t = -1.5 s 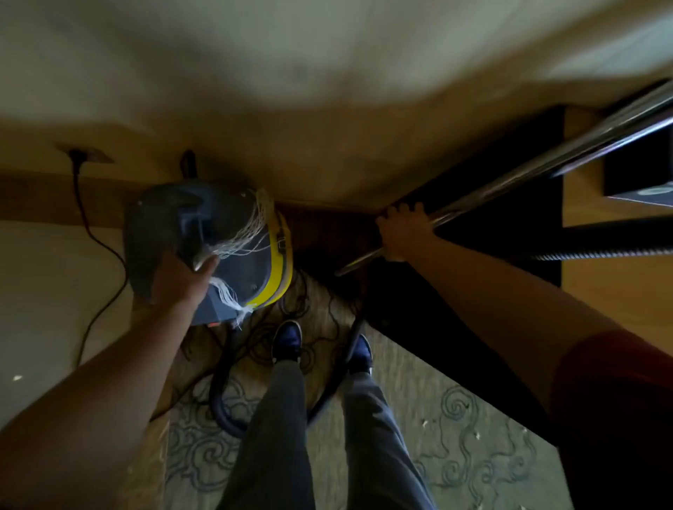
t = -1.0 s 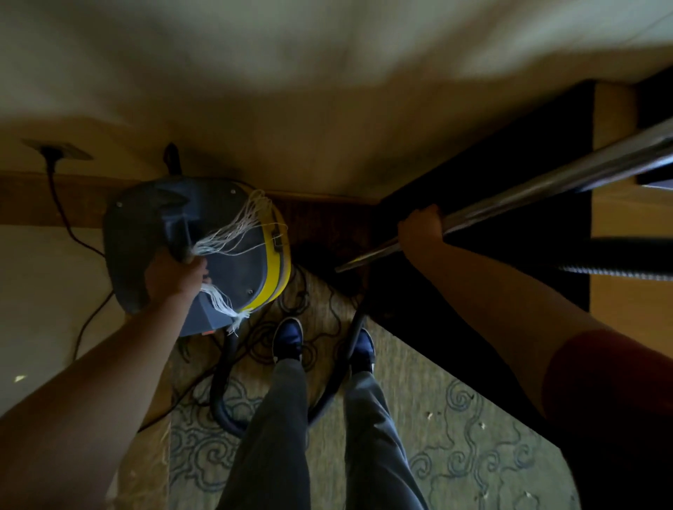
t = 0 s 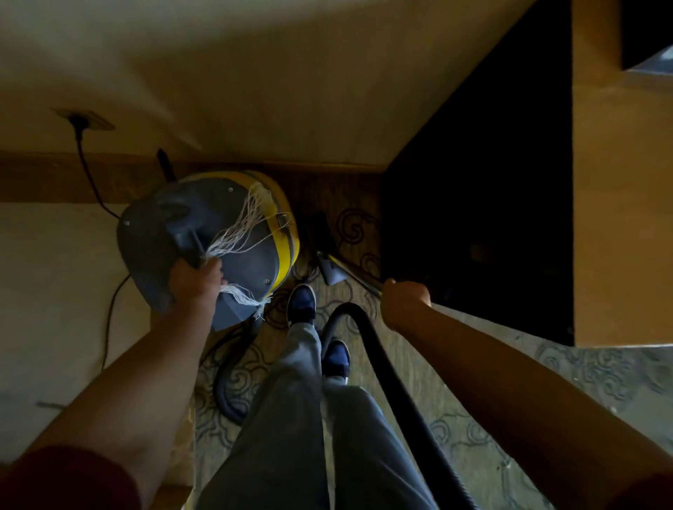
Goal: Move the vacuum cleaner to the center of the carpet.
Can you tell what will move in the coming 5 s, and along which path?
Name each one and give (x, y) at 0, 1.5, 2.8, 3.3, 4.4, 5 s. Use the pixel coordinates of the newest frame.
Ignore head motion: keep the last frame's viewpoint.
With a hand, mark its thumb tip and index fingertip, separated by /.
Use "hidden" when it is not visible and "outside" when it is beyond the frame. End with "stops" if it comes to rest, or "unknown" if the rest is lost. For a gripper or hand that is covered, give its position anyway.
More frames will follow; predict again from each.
yellow and gray vacuum cleaner canister: (208, 244) (215, 286) (213, 489) (193, 463) (249, 396) (255, 407)
metal vacuum wand with black floor nozzle: (376, 288) (423, 414) outside outside outside outside
left hand: (217, 260)/(215, 263) (203, 348)/(192, 362) outside outside (258, 498)/outside outside
right hand: (397, 309)/(395, 278) (444, 437)/(438, 401) outside outside outside outside

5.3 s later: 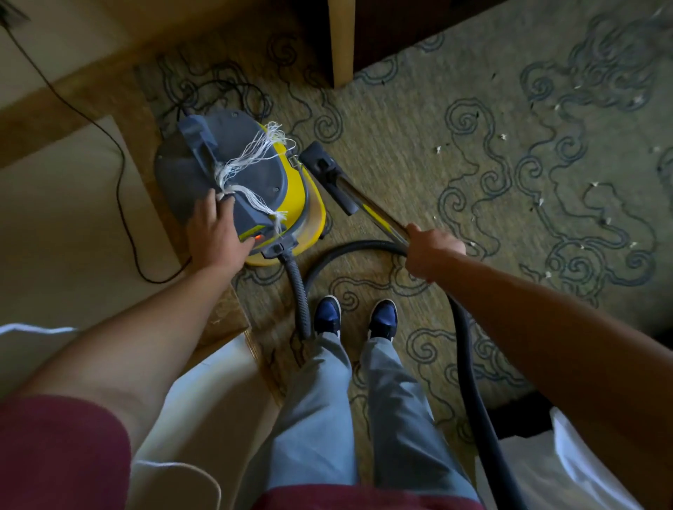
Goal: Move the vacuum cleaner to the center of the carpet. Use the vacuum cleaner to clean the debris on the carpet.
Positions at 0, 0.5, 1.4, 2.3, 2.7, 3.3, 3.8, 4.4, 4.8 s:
metal vacuum wand with black floor nozzle: (397, 233) (370, 236) (438, 274) (550, 361) (534, 344) (539, 409) (568, 457) (581, 442) (610, 403)
left hand: (253, 242)/(229, 202) (263, 240)/(251, 201) (354, 233)/(333, 244) (541, 271)/(540, 285) (546, 312)/(535, 323) (545, 381)/(530, 376) (584, 436)/(555, 428) (588, 426)/(567, 415) (610, 392)/(593, 387)
right hand: (421, 255)/(410, 229) (381, 258)/(380, 235) (444, 305)/(440, 277) (565, 412)/(536, 415) (543, 382)/(549, 379) (547, 457)/(548, 451) (580, 508)/(577, 502) (593, 487)/(587, 481) (622, 443)/(613, 439)

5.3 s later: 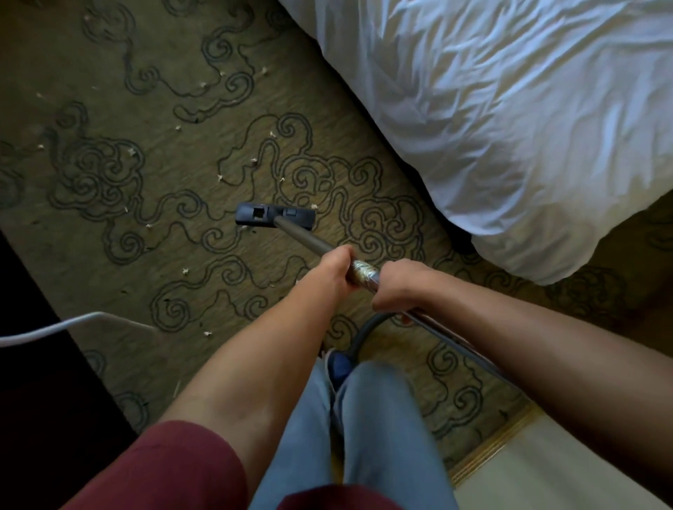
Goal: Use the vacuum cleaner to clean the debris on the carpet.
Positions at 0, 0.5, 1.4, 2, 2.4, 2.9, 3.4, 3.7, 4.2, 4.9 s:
metal vacuum wand with black floor nozzle: (364, 273) (360, 268) (453, 368) (441, 361) (450, 363) (464, 379) (424, 335) (401, 292) (343, 233) (433, 307)
left hand: (359, 257)/(359, 261) (350, 248)/(347, 250) (426, 331)/(419, 335) (424, 334)/(419, 336) (432, 334)/(428, 338) (444, 349)/(440, 355) (408, 309)/(407, 313) (387, 270)/(382, 272) (341, 214)/(334, 221) (426, 283)/(421, 286)
right hand: (384, 301)/(389, 295) (384, 312)/(392, 304) (508, 427)/(514, 415) (480, 413)/(486, 406) (494, 412)/(503, 405) (505, 429)/(513, 421) (452, 377)/(461, 372) (439, 338)/(445, 330) (356, 262)/(362, 259) (479, 357)/(472, 338)

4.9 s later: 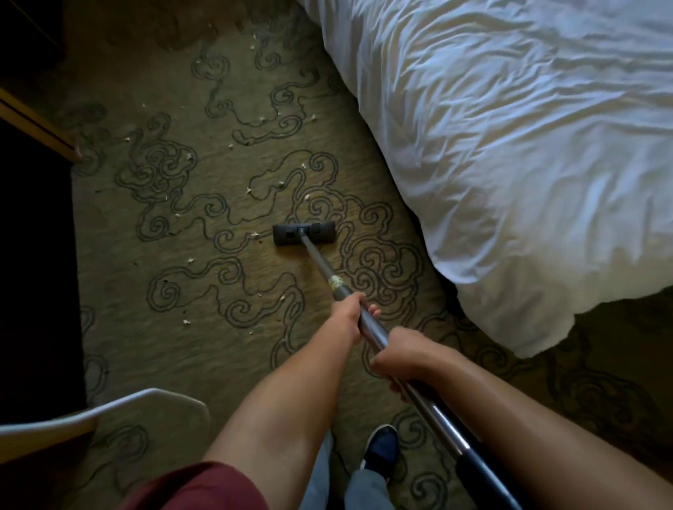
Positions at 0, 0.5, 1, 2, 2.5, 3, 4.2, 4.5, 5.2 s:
metal vacuum wand with black floor nozzle: (363, 315) (386, 324) (327, 196) (331, 53) (303, 16) outside outside (320, 23) (304, 1)
left hand: (369, 298)/(368, 303) (390, 308)/(386, 308) (334, 195)/(333, 197) (334, 57)/(332, 57) (304, 19)/(303, 18) outside outside/(301, 5) (326, 31)/(327, 39) (309, 10)/(306, 7)
right hand: (379, 365)/(386, 351) (405, 371)/(411, 357) (327, 207)/(337, 210) (339, 48)/(346, 48) (307, 11)/(314, 9) outside outside (318, 3)/(327, 11) outside

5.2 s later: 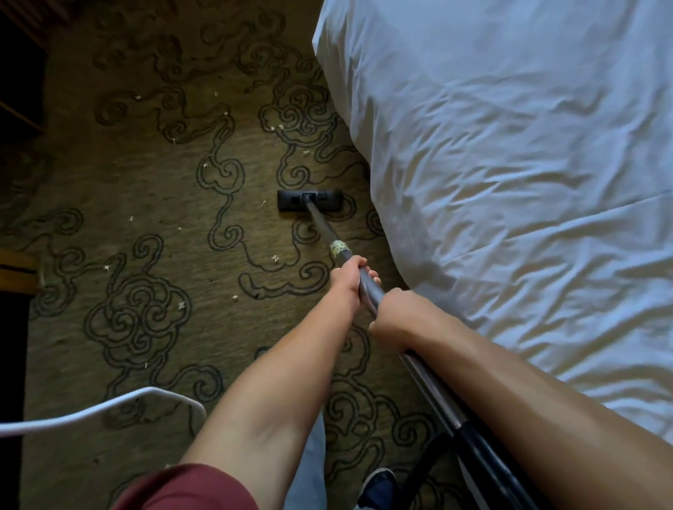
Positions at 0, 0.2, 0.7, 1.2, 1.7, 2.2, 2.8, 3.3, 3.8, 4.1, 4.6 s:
metal vacuum wand with black floor nozzle: (369, 288) (332, 212) (297, 128) (283, 112) (301, 167) (317, 166) (222, 33) (216, 24) (261, 44) (289, 92) (340, 184)
left hand: (371, 265)/(368, 269) (338, 202)/(334, 204) (305, 126)/(303, 127) (292, 111)/(291, 113) (310, 162)/(309, 166) (322, 157)/(321, 163) (233, 39)/(232, 40) (224, 31)/(225, 38) (270, 51)/(275, 68) (295, 93)/(299, 108) (342, 178)/(343, 191)
right hand: (380, 330)/(387, 315) (338, 242)/(344, 233) (292, 139)/(303, 133) (280, 113)/(289, 116) (299, 170)/(308, 173) (322, 177)/(333, 181) (210, 21)/(223, 32) (203, 5)/(214, 11) (248, 9)/(261, 23) (281, 62)/(294, 75) (344, 183)/(353, 186)

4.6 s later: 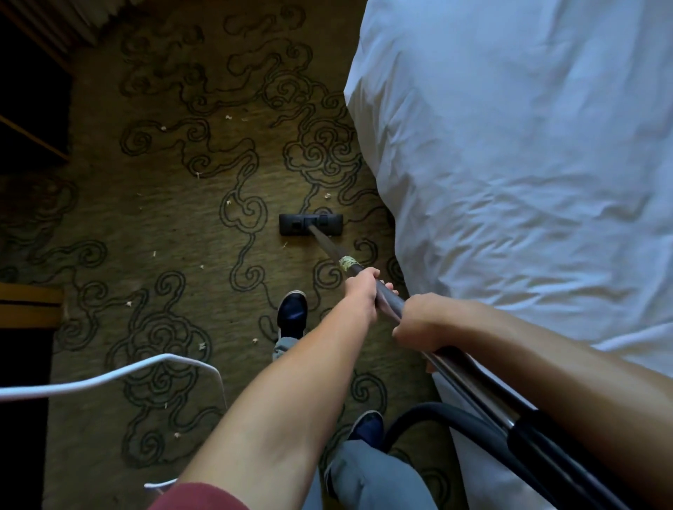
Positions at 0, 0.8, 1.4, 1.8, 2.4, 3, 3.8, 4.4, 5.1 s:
metal vacuum wand with black floor nozzle: (387, 300) (344, 163) (358, 234) (385, 329) (383, 326) (320, 257) (365, 405) (294, 229) (218, 80)
left hand: (383, 276)/(381, 281) (349, 153)/(347, 162) (361, 220)/(360, 224) (383, 301)/(380, 304) (384, 294)/(380, 295) (326, 236)/(322, 240) (361, 362)/(358, 363) (295, 200)/(289, 206) (226, 71)/(229, 83)
right hand: (404, 336)/(411, 337) (340, 171)/(351, 171) (356, 247)/(367, 249) (394, 370)/(406, 360) (396, 370)/(405, 344) (325, 270)/(324, 233) (382, 463)/(369, 385) (289, 251)/(288, 204) (208, 71)/(216, 53)

